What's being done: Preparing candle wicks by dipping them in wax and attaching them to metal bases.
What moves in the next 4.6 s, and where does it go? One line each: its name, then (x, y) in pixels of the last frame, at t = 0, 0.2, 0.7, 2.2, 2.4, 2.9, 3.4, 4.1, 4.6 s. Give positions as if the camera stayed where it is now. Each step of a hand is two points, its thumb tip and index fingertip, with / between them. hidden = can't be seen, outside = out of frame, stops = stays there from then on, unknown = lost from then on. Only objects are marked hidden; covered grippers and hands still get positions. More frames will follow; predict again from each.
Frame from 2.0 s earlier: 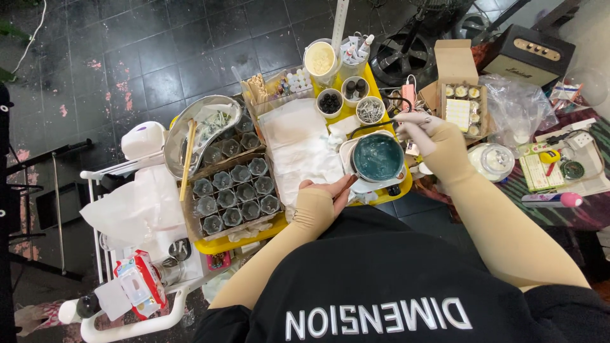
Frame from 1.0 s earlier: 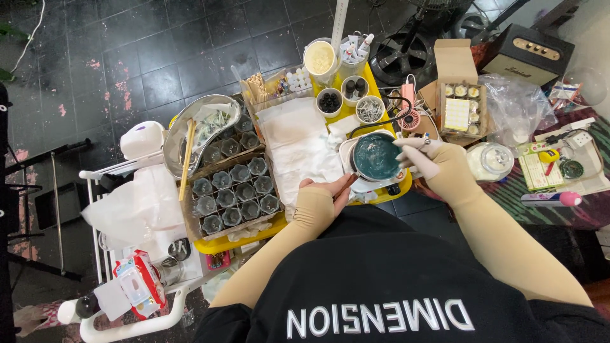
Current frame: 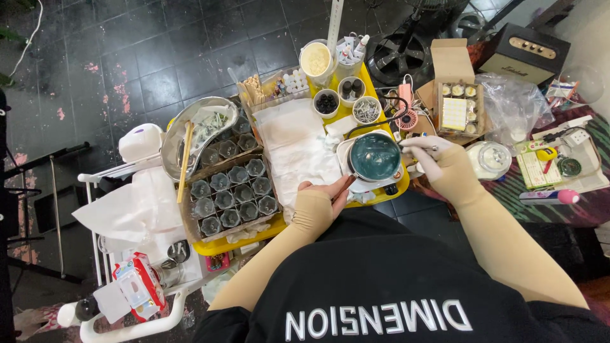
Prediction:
long metal stirring spoon: (405, 151) (394, 172) (395, 166) (377, 147) (383, 147) (383, 147) (370, 158) (375, 153) (386, 153)
right hand: (412, 151)/(403, 146) (397, 177)/(386, 173) (401, 170)/(389, 168) (380, 147)/(367, 146) (391, 144)/(385, 141) (386, 144)/(378, 142) (370, 163)/(358, 159) (378, 149)/(366, 150) (391, 145)/(383, 152)

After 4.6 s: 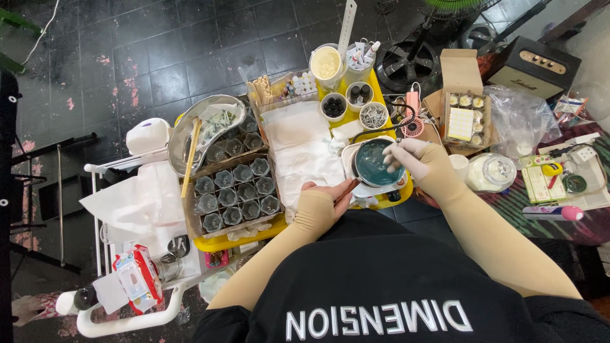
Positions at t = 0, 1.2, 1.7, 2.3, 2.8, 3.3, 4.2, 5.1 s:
long metal stirring spoon: (390, 157) (396, 156) (395, 156) (396, 155) (414, 155) (404, 158) (406, 161) (382, 186)
left hand: (348, 197)/(355, 181) (343, 190)/(349, 176) (346, 192)/(352, 178) (352, 198)/(355, 182) (360, 202)/(356, 190) (355, 203)/(357, 191) (349, 201)/(351, 183) (349, 199)/(350, 183)
right hand: (395, 149)/(387, 156) (404, 156)/(398, 153) (397, 156)/(389, 150) (396, 157)/(385, 155) (418, 158)/(411, 158) (407, 157)/(400, 151) (408, 161)/(404, 162) (385, 198)/(378, 194)

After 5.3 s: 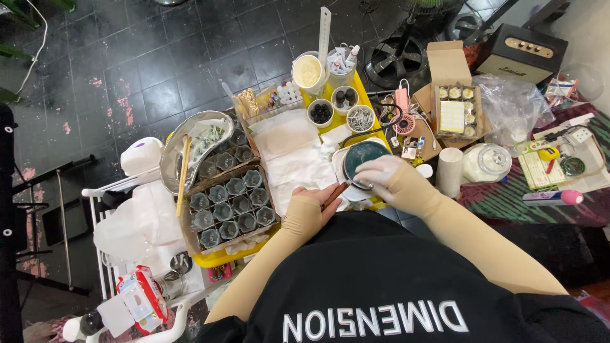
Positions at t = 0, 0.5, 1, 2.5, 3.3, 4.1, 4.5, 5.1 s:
long metal stirring spoon: (367, 177) (388, 166) (391, 156) (397, 167) (398, 156) (393, 145) (400, 156) (395, 165)
right hand: (371, 187)/(358, 180) (392, 171)/(383, 167) (400, 158)/(390, 154) (404, 169)/(394, 168) (407, 156)/(398, 155) (398, 137)/(397, 132) (407, 145)/(409, 144) (401, 159)/(400, 158)

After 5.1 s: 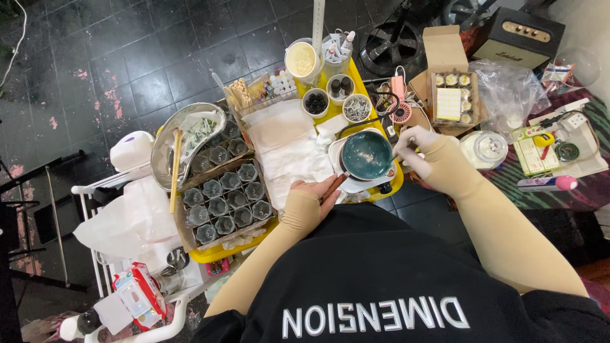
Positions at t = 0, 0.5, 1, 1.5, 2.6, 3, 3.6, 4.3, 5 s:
long metal stirring spoon: (395, 155) (401, 145) (391, 161) (389, 156) (403, 139) (403, 140) (391, 137) (375, 138) (347, 157)
right hand: (401, 150)/(400, 149) (411, 139)/(413, 136) (396, 157)/(400, 156) (396, 150)/(397, 150) (419, 129)/(423, 128) (413, 130)/(419, 129) (400, 121)/(405, 120) (377, 131)/(377, 129) (346, 158)/(345, 156)

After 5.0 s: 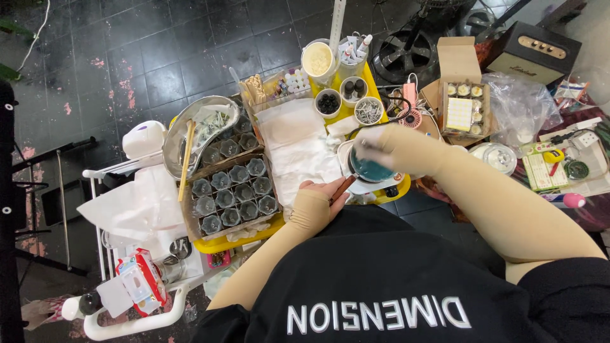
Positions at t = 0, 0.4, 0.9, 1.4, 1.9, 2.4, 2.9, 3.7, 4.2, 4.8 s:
long metal stirring spoon: (362, 157) (364, 138) (360, 125) (399, 130) (392, 135) (403, 131) (407, 139) (406, 149) (410, 160) (400, 128)
right hand: (361, 158)/(360, 156) (360, 130)/(365, 130) (356, 113)/(361, 114) (413, 120)/(412, 122) (400, 134)/(398, 135) (414, 121)/(419, 123) (419, 127)/(419, 125) (417, 143)/(417, 140) (420, 153)/(422, 150) (415, 117)/(412, 116)

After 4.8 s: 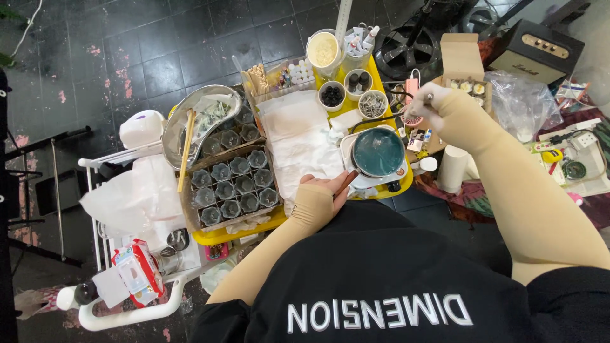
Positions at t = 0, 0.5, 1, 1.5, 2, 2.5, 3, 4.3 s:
long metal stirring spoon: (402, 122) (398, 126) (399, 127) (401, 136) (349, 153) (392, 172) (396, 171) (420, 145)
right hand: (418, 111)/(415, 110) (410, 117)/(407, 118) (413, 120)/(416, 118) (406, 127)/(411, 126) (354, 155)/(346, 151) (405, 175)/(395, 173) (413, 182)/(395, 176) (433, 139)/(440, 142)

